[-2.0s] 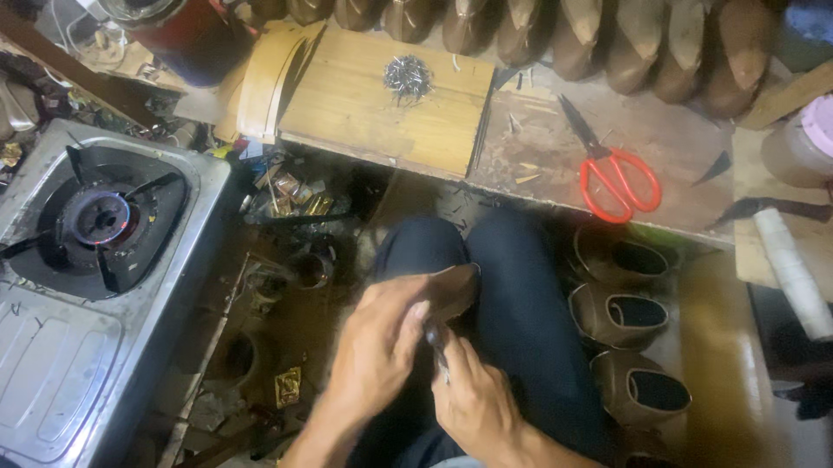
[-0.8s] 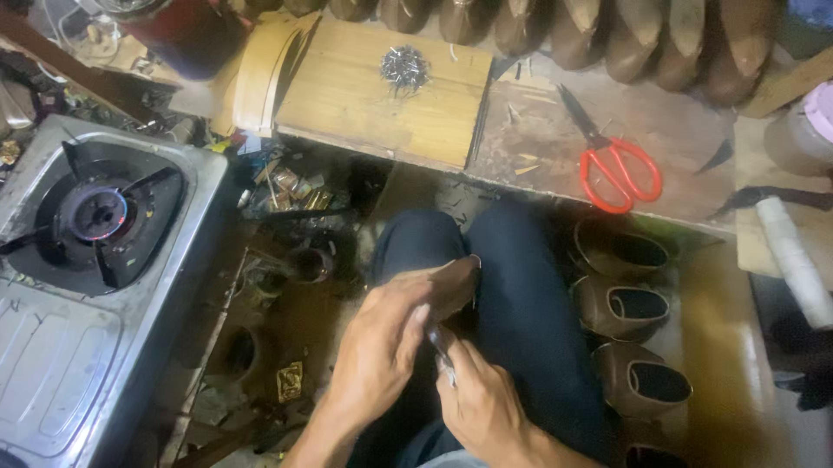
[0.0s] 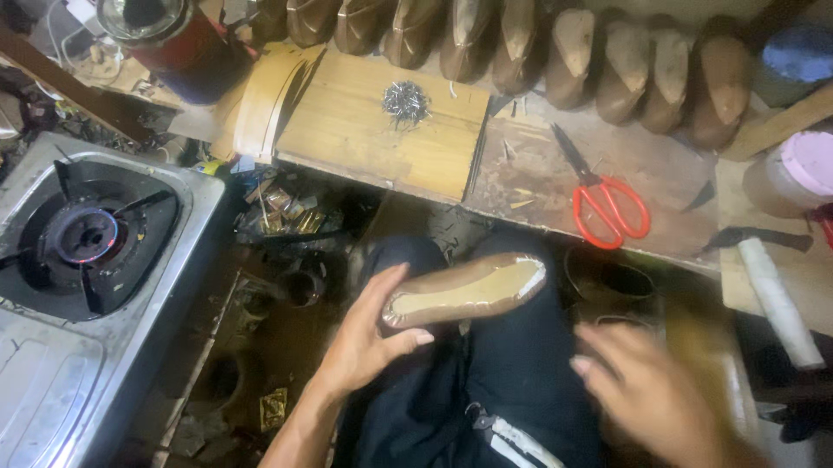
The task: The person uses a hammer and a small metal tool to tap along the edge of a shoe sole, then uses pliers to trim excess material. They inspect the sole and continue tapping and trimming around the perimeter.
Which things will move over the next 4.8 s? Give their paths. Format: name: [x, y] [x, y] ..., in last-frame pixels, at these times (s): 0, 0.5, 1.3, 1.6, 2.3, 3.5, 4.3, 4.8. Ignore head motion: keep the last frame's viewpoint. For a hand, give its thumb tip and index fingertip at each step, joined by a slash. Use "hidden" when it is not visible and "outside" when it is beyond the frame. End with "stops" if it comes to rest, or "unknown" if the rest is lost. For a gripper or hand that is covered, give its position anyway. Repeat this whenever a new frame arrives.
hammer with white-wrapped handle: [776, 294] [747, 264] [453, 340] [462, 392] [480, 415] [484, 352] [471, 320] [474, 341]
left hand: [421, 335]/[402, 268] [426, 333]/[421, 290] [434, 333]/[404, 277] [435, 334]/[406, 277] [437, 328]/[407, 278] [436, 332]/[408, 283] [432, 334]/[401, 283] [430, 325]/[407, 281]
right hand: [581, 367]/[585, 330] [739, 279]/[761, 255] [454, 363]/[454, 327] [440, 375]/[434, 330] [475, 386]/[460, 344] [476, 364]/[467, 340] [483, 359]/[481, 324] [472, 367]/[467, 319]

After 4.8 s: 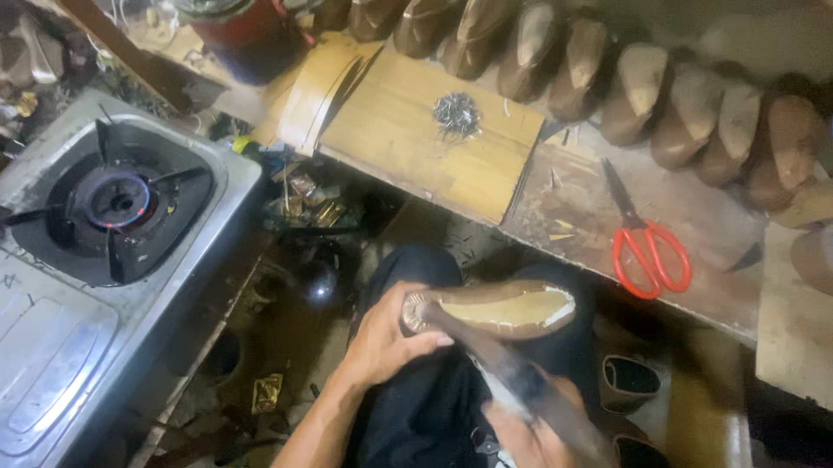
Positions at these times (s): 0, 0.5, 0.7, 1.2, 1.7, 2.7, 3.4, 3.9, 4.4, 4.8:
brown shoe on a last: [492, 309] [492, 308] [493, 311] [490, 310] [485, 314] [500, 317] [474, 320] stops
hammer with white-wrapped handle: [513, 387] [510, 415] [493, 377] [524, 420] [543, 379] [576, 366] [544, 372] [549, 369] stops
tan filler strip: hidden hidden hidden hidden hidden hidden hidden [298, 86] [285, 75] [317, 104]
left hand: [443, 342]/[424, 292] [442, 339]/[426, 289] [444, 341]/[427, 288] [443, 346]/[428, 290] [418, 296]/[410, 316] [466, 351]/[476, 278] [344, 147]/[329, 133] [294, 121]/[290, 130] [271, 104]/[269, 112] [291, 120]/[290, 116]
right hand: [483, 394]/[485, 344] [472, 416]/[474, 379] [467, 389]/[470, 344] [483, 406]/[488, 364] [532, 397]/[540, 364] [554, 368]/[558, 361] [522, 372]/[544, 345] [525, 352]/[561, 325] [525, 348]/[565, 320] [523, 350]/[567, 320]

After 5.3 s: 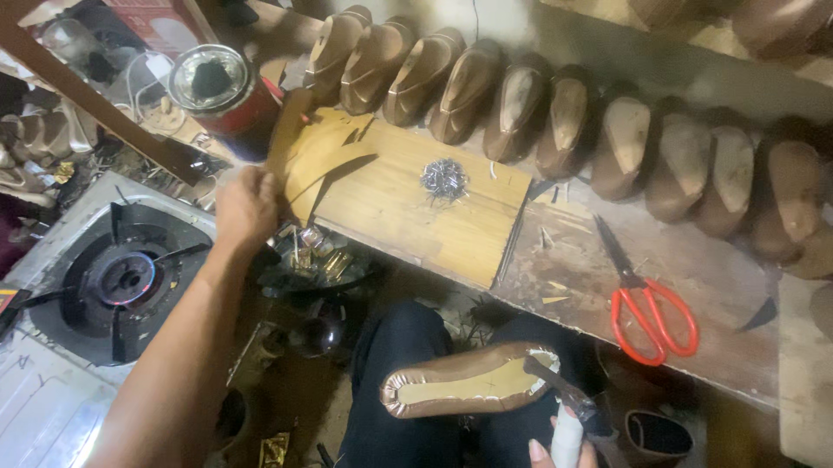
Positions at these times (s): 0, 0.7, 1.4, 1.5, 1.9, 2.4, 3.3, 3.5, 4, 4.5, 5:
brown shoe on a last: [470, 381] [470, 381] [470, 381] [481, 386] [479, 369] [479, 371] [484, 375] [482, 369] [477, 375] [477, 372] [469, 417]
hammer with white-wrapped handle: [568, 429] [582, 425] [551, 428] [583, 423] [592, 371] [581, 367] outside [545, 440] [655, 464] [529, 452] [739, 352]
tan filler strip: [286, 137] [123, 268] [449, 455] [467, 434] [484, 386] [485, 382] [492, 385] [488, 383] [483, 380] [483, 378] hidden
left hand: [273, 164]/[271, 169] [97, 316]/[77, 308] [387, 460]/[392, 434] [400, 436]/[384, 389] [405, 371]/[414, 350] [425, 386]/[418, 346] [429, 373]/[424, 349] [429, 374]/[423, 349] [422, 371]/[418, 347] [419, 367]/[418, 345] [418, 440]/[414, 385]
right hand: [526, 411]/[576, 372] [551, 424]/[586, 393] [517, 452]/[535, 406] [542, 435]/[563, 398] [556, 381]/[570, 355] [548, 376]/[565, 352] [547, 467]/[561, 424] [534, 457]/[536, 420] outside/[627, 441] [499, 448]/[502, 413] [709, 372]/[739, 341]

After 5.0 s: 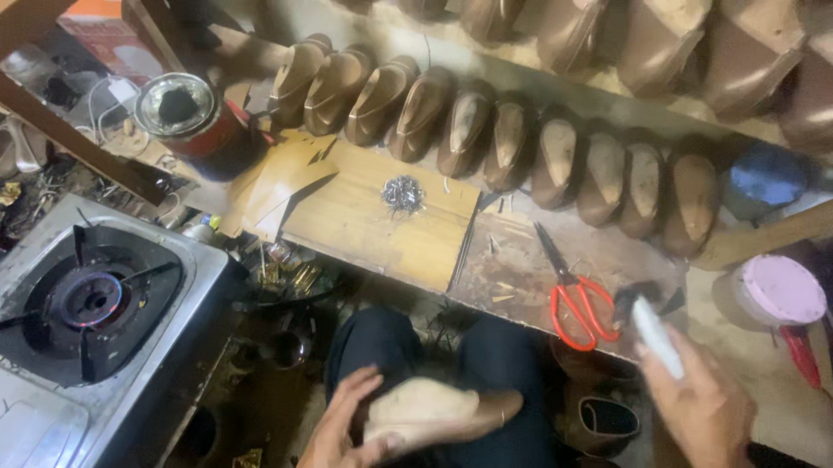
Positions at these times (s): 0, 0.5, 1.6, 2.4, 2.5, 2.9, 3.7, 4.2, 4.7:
brown shoe on a last: [436, 413] [463, 420] hidden hidden hidden hidden hidden hidden hidden
left hand: [388, 439]/[384, 388] [404, 423]/[420, 406] unknown
right hand: [640, 356]/[662, 328] [566, 370]/[572, 351] [470, 405]/[468, 387] [465, 406]/[458, 387] [464, 407]/[456, 390] [485, 419]/[460, 407] [548, 368]/[498, 350] [531, 359]/[484, 347] [520, 369]/[485, 353]

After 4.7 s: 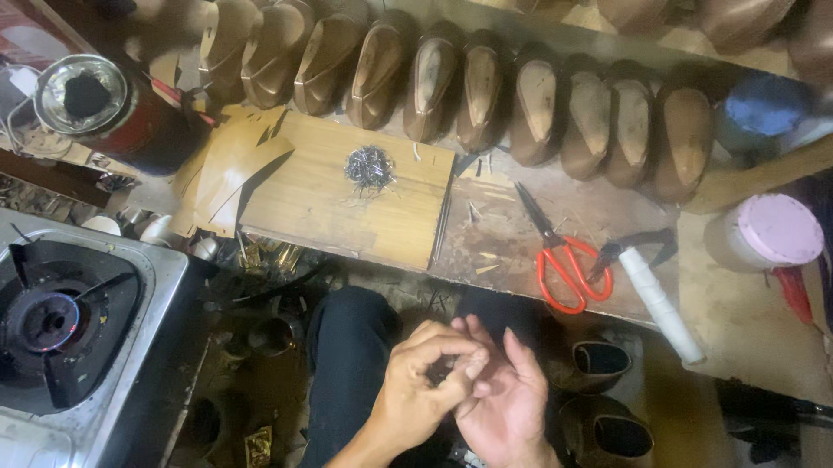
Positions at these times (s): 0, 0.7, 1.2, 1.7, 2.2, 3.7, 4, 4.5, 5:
left hand: [476, 369]/[477, 353] [472, 351]/[476, 343] [483, 381]/[482, 371] [493, 395]/[494, 372] [488, 390]/[492, 369] [466, 361]/[472, 351] [459, 352]/[467, 347] [406, 319]/[404, 310] [393, 326]/[395, 314]
right hand: [511, 335]/[474, 323] [527, 334]/[485, 315] [526, 340]/[481, 322] [530, 338]/[483, 323] [528, 338]/[483, 325] [527, 340]/[482, 326] [527, 342]/[483, 326] [481, 408]/[484, 382] [465, 453]/[495, 461]

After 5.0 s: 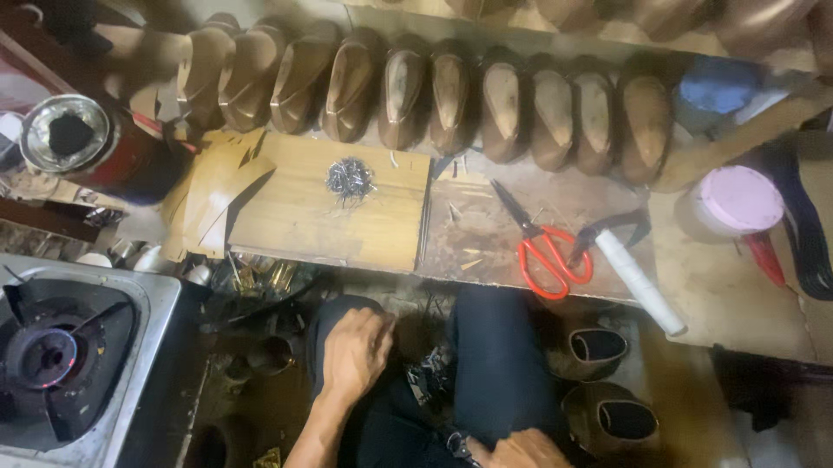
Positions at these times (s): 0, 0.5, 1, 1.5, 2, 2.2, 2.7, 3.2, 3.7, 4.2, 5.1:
white-handled pliers: [469, 450] [472, 320] [502, 238] stops
stack of black and tan soles: [807, 227] [807, 227] [807, 227] [807, 227] outside [831, 209] [578, 296] [420, 276] [379, 281] [383, 283] [547, 255]
smaller stack of black and tan soles: hidden hidden hidden hidden hidden hidden hidden hidden [447, 212] [475, 236] [473, 223]
left hand: [389, 332]/[390, 320] [387, 332]/[385, 323] [378, 341]/[381, 325] [373, 333]/[380, 317] [374, 336]/[380, 318] [376, 339]/[379, 325] [450, 355]/[452, 323] [424, 319]/[406, 281] [379, 314]/[376, 279] [394, 328]/[388, 294] [465, 296]/[445, 237]
right hand: [474, 453]/[505, 458] [493, 334]/[485, 295] [554, 295]/[558, 267] [746, 245]/[782, 228] [776, 265]/[832, 224] [769, 263]/outside [548, 377]/[587, 327] [439, 346]/[448, 282] [437, 289]/[467, 236] [404, 369]/[422, 301] [550, 327]/[544, 278]

